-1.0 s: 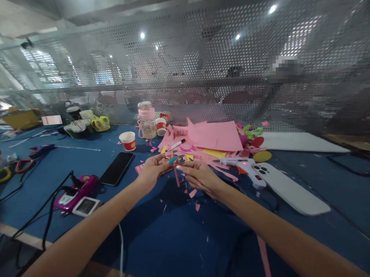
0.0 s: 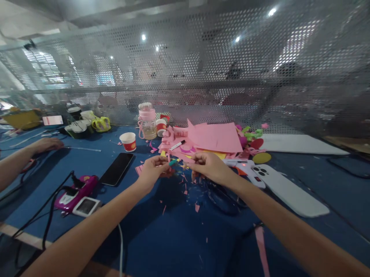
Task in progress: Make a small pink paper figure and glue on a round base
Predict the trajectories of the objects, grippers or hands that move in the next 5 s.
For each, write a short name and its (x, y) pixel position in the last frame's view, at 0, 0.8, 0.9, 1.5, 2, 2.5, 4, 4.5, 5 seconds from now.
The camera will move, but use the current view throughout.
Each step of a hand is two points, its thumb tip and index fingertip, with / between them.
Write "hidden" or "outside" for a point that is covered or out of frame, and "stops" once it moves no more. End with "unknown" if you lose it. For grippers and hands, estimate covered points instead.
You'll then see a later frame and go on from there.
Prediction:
narrow pink paper strip: (184, 158) (182, 170) (181, 176) (171, 178) (191, 180) (176, 162) (178, 171) stops
left hand: (177, 163)/(169, 162) (179, 166)/(172, 160) (182, 168)/(173, 162) (187, 176)/(172, 165) (181, 174)/(166, 150) (170, 158)/(166, 159) (176, 166)/(167, 170) (178, 166)/(172, 156) (179, 166)/(170, 154)
right hand: (182, 165)/(191, 168) (184, 154)/(184, 154) (180, 160)/(181, 155) (172, 166)/(186, 166) (180, 165)/(184, 168) (174, 171)/(184, 168) (172, 180)/(180, 175) stops

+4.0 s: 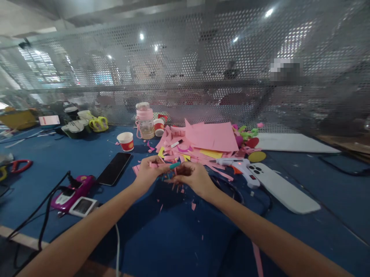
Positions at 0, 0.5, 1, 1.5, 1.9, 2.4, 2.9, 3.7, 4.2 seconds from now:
narrow pink paper strip: (174, 170) (174, 171) (174, 171) (173, 171) (175, 168) (172, 173) (175, 181) (175, 166) (169, 170)
left hand: (172, 165)/(164, 169) (174, 165)/(169, 156) (175, 165)/(167, 154) (175, 167)/(167, 153) (175, 163)/(167, 155) (174, 167)/(163, 158) (179, 178)/(170, 158) (182, 179)/(171, 163) (183, 180)/(172, 161)
right hand: (169, 179)/(176, 174) (168, 181)/(174, 175) (166, 180)/(174, 175) (167, 179)/(174, 175) (169, 173)/(174, 172) (165, 178)/(171, 175) (171, 169)/(184, 173) (172, 167)/(185, 170) (174, 166)/(184, 169)

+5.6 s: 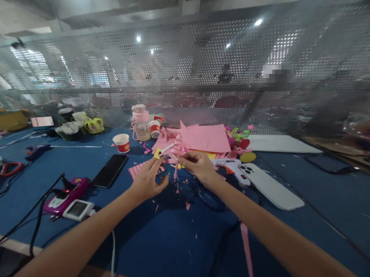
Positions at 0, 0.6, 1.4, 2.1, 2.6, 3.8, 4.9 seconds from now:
left hand: (167, 175)/(171, 159) (175, 177)/(170, 158) (171, 172)/(167, 156) (172, 172)/(166, 152) (173, 171)/(166, 152) stops
right hand: (175, 158)/(181, 164) (172, 162)/(177, 167) (169, 164)/(175, 166) (171, 161)/(171, 161) (173, 161)/(176, 158) (176, 156)/(178, 157) (170, 161)/(176, 161)

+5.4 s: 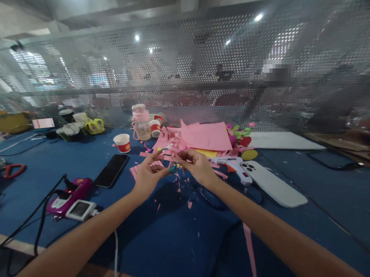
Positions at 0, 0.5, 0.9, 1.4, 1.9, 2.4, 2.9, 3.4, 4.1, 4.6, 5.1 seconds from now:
white hot glue gun: (234, 163) (234, 163) (234, 162) (235, 152) (201, 166) (196, 166) (196, 167) (196, 165) (196, 165) (228, 153) (221, 160)
right hand: (173, 159)/(176, 158) (205, 154)/(206, 157) (226, 164)/(247, 162) (228, 159)/(240, 156) (202, 172)/(209, 175) (202, 173)/(206, 180) (202, 173)/(206, 180) (202, 171)/(205, 179) (201, 172)/(206, 180) (221, 162)/(230, 160) (210, 156)/(215, 159)

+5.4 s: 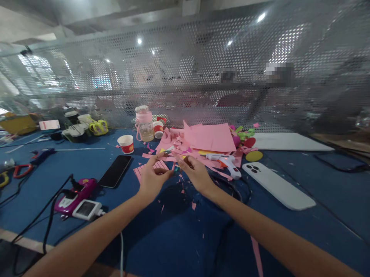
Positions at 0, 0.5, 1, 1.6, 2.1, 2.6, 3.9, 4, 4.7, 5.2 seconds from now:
left hand: (175, 170)/(166, 154) (176, 170)/(167, 151) (176, 169)/(166, 151) (176, 169)/(166, 151) (176, 169)/(166, 151) (175, 169)/(165, 151) (163, 163)/(168, 152) (163, 163)/(170, 155) (164, 166)/(166, 154) (163, 166)/(168, 159)
right hand: (177, 157)/(183, 169) (178, 158)/(183, 166) (179, 157)/(184, 165) (180, 158)/(184, 165) (181, 161)/(184, 165) (181, 163)/(184, 168) (178, 160)/(178, 158) (177, 162)/(178, 160) (172, 171)/(173, 168) (169, 172)/(172, 169)

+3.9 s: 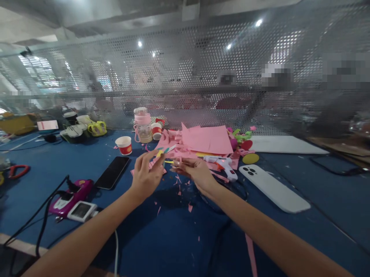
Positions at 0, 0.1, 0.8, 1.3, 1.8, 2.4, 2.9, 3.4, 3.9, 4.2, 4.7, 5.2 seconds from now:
narrow pink paper strip: (175, 164) (174, 164) (170, 168) (170, 169) (172, 167) (177, 169) (176, 170) stops
left hand: (161, 165)/(165, 154) (161, 165)/(167, 157) (161, 168)/(164, 156) (160, 168)/(165, 161) (165, 175)/(169, 157) (173, 171)/(167, 159) (172, 172)/(169, 162) (173, 171)/(171, 163) (172, 172)/(168, 161) (173, 170)/(167, 163) stops
right hand: (175, 162)/(175, 160) (174, 164)/(175, 162) (168, 173)/(171, 170) (166, 174)/(169, 171) (169, 172)/(173, 171) (166, 174)/(169, 166) (166, 173)/(167, 170) (165, 176)/(168, 170) stops

